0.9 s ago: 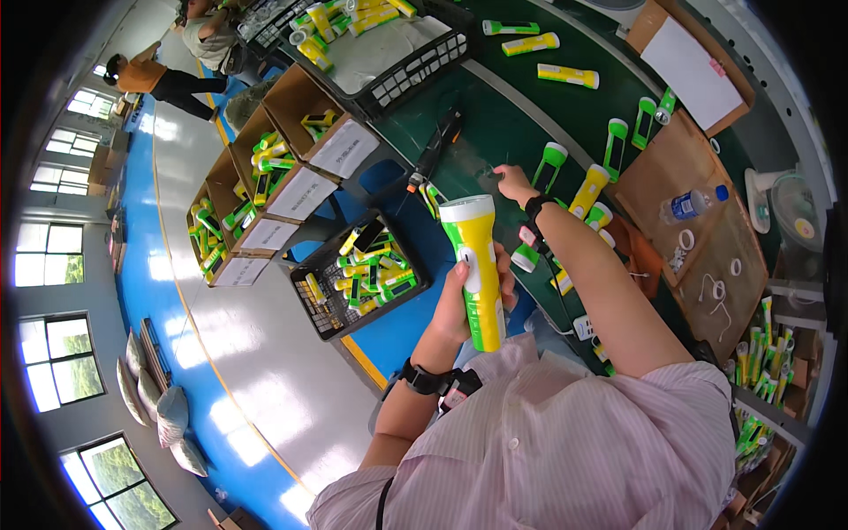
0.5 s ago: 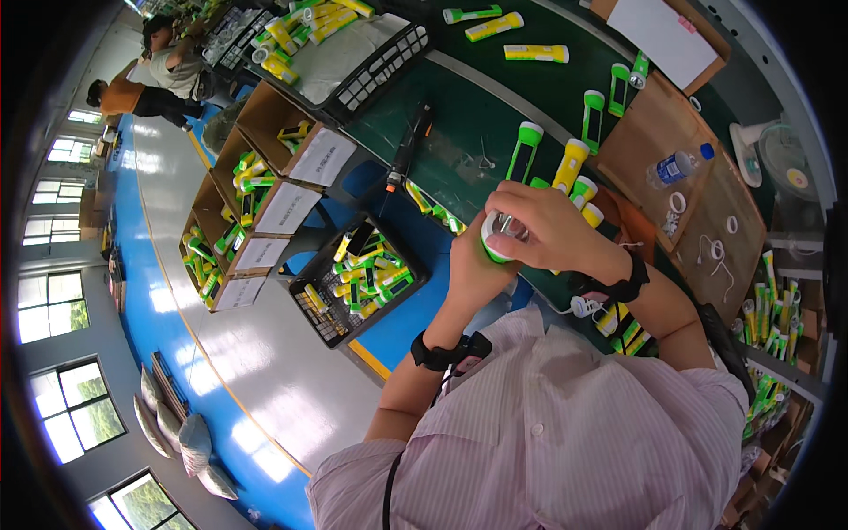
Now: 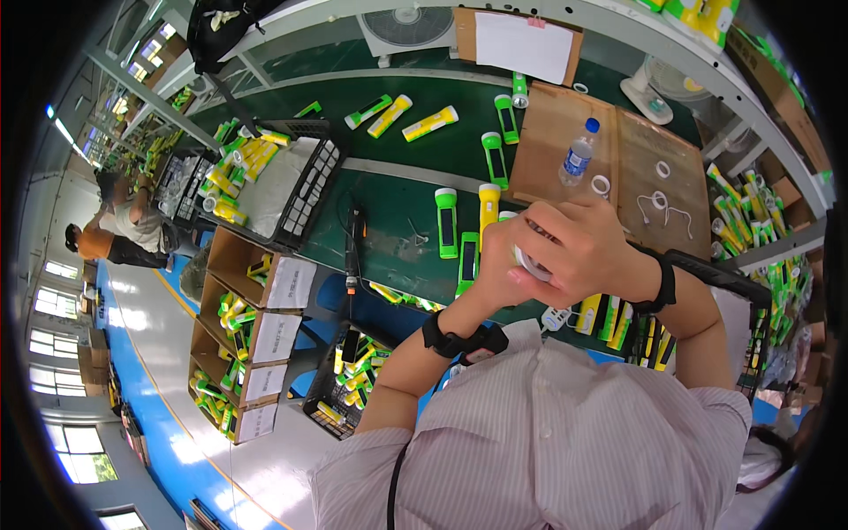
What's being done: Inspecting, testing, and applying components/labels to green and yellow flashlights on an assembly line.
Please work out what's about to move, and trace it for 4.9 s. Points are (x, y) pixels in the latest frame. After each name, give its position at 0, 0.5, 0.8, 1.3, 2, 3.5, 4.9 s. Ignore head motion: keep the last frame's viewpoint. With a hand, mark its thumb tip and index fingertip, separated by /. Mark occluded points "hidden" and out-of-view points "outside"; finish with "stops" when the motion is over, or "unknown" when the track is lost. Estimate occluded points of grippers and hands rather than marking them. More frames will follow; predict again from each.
green and yellow flashlight with white rim: (533, 265) (584, 271) (579, 273) (585, 278) (588, 268) (594, 283) (580, 218)
left hand: (558, 274)/(555, 247) (600, 302)/(612, 237) (597, 297)/(609, 240) (614, 294)/(626, 243) (627, 258)/(624, 227) (605, 311)/(619, 248) (592, 236)/(578, 180)
right hand: (521, 281)/(527, 255) (607, 289)/(579, 248) (625, 270)/(597, 272) (643, 258)/(617, 264) (644, 242)/(601, 220) (611, 287)/(598, 235) (590, 249)/(611, 217)

